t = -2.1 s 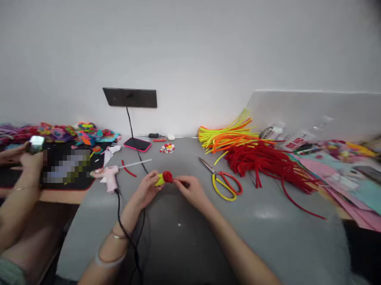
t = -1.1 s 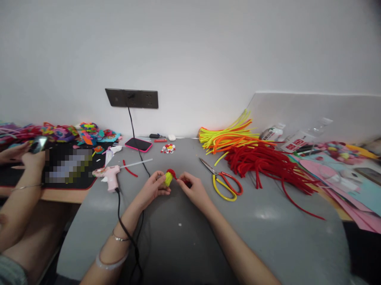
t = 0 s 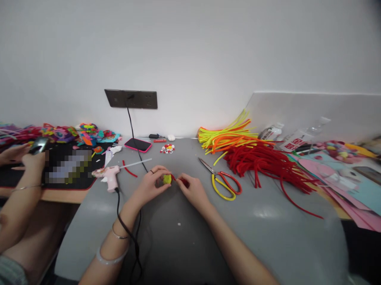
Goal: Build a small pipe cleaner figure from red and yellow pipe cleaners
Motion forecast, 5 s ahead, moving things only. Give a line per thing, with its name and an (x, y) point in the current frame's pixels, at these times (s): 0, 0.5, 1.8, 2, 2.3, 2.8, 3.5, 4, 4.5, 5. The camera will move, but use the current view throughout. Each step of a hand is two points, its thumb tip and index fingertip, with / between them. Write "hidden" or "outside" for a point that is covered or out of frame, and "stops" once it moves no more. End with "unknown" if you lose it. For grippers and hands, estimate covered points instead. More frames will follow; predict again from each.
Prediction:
left hand: (170, 184)/(173, 176) (172, 176)/(173, 173) (169, 175)/(170, 174) (168, 175)/(170, 173) (168, 175)/(169, 173) (168, 176)/(169, 173) (168, 176)/(169, 174) (168, 176)/(169, 175) (162, 180)/(163, 175) (161, 188)/(164, 185)
right hand: (178, 180)/(177, 185) (180, 178)/(176, 179) (175, 185)/(172, 185) (176, 187)/(171, 184) (179, 184)/(174, 184) (183, 179)/(180, 181) (178, 184)/(176, 186) (174, 190)/(168, 189) (177, 189)/(172, 188) (176, 188)/(177, 190)

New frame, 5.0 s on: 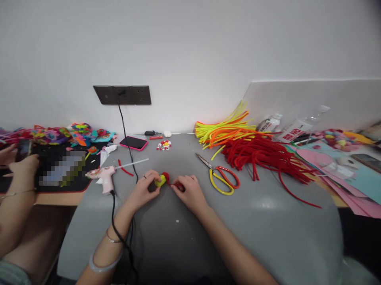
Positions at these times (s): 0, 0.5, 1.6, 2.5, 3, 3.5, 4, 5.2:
yellow and red pipe cleaner figure: (163, 180) (164, 180) (155, 163) (154, 162) (163, 166) (162, 166) (153, 161) (161, 169)
left hand: (157, 186)/(161, 183) (161, 187)/(164, 188) (150, 158)/(152, 159) (150, 158)/(151, 157) (161, 167)/(162, 163) (166, 168)/(167, 166) (151, 160)/(148, 157) (160, 171)/(160, 162)
right hand: (173, 185)/(174, 188) (175, 181)/(179, 185) (188, 172)/(186, 166) (183, 175)/(179, 172) (186, 174)/(182, 172) (187, 173)/(183, 173) (184, 177)/(179, 176) (183, 177)/(180, 178)

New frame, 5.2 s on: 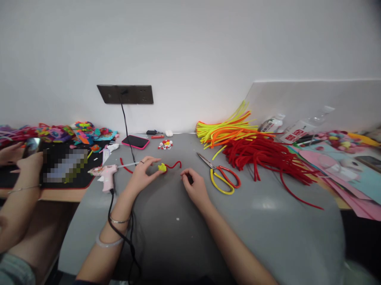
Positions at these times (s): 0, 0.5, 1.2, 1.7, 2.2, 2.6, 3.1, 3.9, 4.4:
pink hot glue gun: (107, 173) (107, 173) (105, 174) (92, 170) (185, 157) (202, 175) (183, 168) (180, 168) (180, 167)
right hand: (184, 176)/(181, 177) (133, 192)/(128, 188) (100, 183)/(112, 179) (96, 181)/(104, 178) (172, 170)/(178, 165) (195, 184)/(190, 179) (179, 176)/(177, 177) (175, 174)/(178, 179) (174, 175)/(179, 181)

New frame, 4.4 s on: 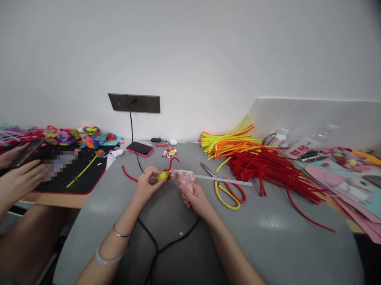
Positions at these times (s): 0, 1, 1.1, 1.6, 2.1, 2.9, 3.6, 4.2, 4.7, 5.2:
yellow and red pipe cleaner figure: (163, 176) (162, 173) (162, 173) (161, 173) (161, 172) (161, 171) (155, 169) (64, 194) (119, 191) (172, 193)
pink hot glue gun: (185, 177) (185, 178) (185, 178) (185, 179) (184, 180) (183, 182) (197, 174) (132, 175) (127, 179) (125, 180)
left hand: (165, 180)/(161, 175) (163, 178)/(158, 175) (163, 177)/(158, 175) (162, 176)/(156, 175) (161, 174)/(153, 173) (159, 171)/(153, 173) (150, 168)/(148, 168) (58, 198)/(54, 200) (111, 192)/(110, 189) (168, 193)/(165, 187)
right hand: (180, 185)/(184, 192) (181, 186)/(186, 195) (180, 186)/(186, 195) (180, 187)/(186, 196) (180, 188)/(185, 197) (177, 190)/(182, 202) (194, 181)/(189, 178) (132, 182)/(137, 184) (139, 178)/(136, 177) (186, 170)/(179, 168)

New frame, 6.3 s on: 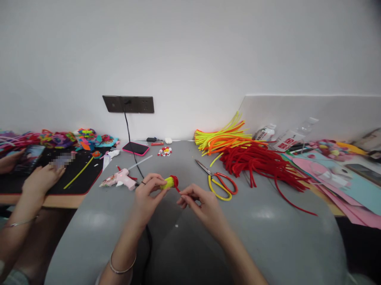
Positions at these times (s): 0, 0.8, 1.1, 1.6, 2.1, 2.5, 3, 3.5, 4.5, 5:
yellow and red pipe cleaner figure: (171, 182) (171, 184) (171, 185) (172, 186) (174, 188) (176, 189) (174, 188) (175, 185) (174, 192) (171, 191)
left hand: (168, 188)/(167, 186) (166, 186)/(159, 189) (166, 187)/(159, 191) (167, 188)/(160, 192) (168, 188)/(163, 193) (170, 189)/(166, 193) (171, 188)/(167, 186) (175, 193)/(169, 184) (176, 198)/(175, 187) (171, 195)/(170, 189)
right hand: (182, 195)/(180, 198) (182, 194)/(184, 199) (185, 195)/(187, 199) (186, 195)/(187, 198) (184, 192)/(185, 199) (185, 190)/(187, 195) (186, 193)/(186, 195) (190, 191)/(190, 194) (187, 192)/(190, 198) (182, 198)/(183, 203)

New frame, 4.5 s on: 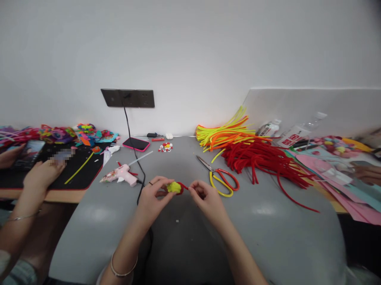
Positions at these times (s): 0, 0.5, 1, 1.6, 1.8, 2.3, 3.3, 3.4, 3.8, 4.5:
yellow and red pipe cleaner figure: (175, 188) (172, 187) (155, 185) (91, 188) (93, 186) (101, 185) (147, 178) (149, 179) stops
pink hot glue gun: (122, 173) (122, 173) (122, 173) (122, 173) (119, 173) (118, 165) (183, 189) stops
left hand: (176, 194)/(175, 184) (171, 191)/(171, 185) (154, 187)/(150, 181) (85, 191)/(82, 185) (89, 188)/(81, 180) (97, 190)/(91, 186) (147, 187)/(142, 183) (150, 188)/(145, 184) (153, 188)/(153, 185) (151, 187)/(152, 185)
right hand: (188, 189)/(190, 194) (183, 194)/(184, 199) (188, 182)/(185, 178) (130, 179)/(132, 172) (119, 181)/(125, 170) (123, 173)/(125, 164) (181, 199)/(171, 200) (181, 198)/(170, 200) (177, 197)/(168, 198) (177, 197)/(171, 201)

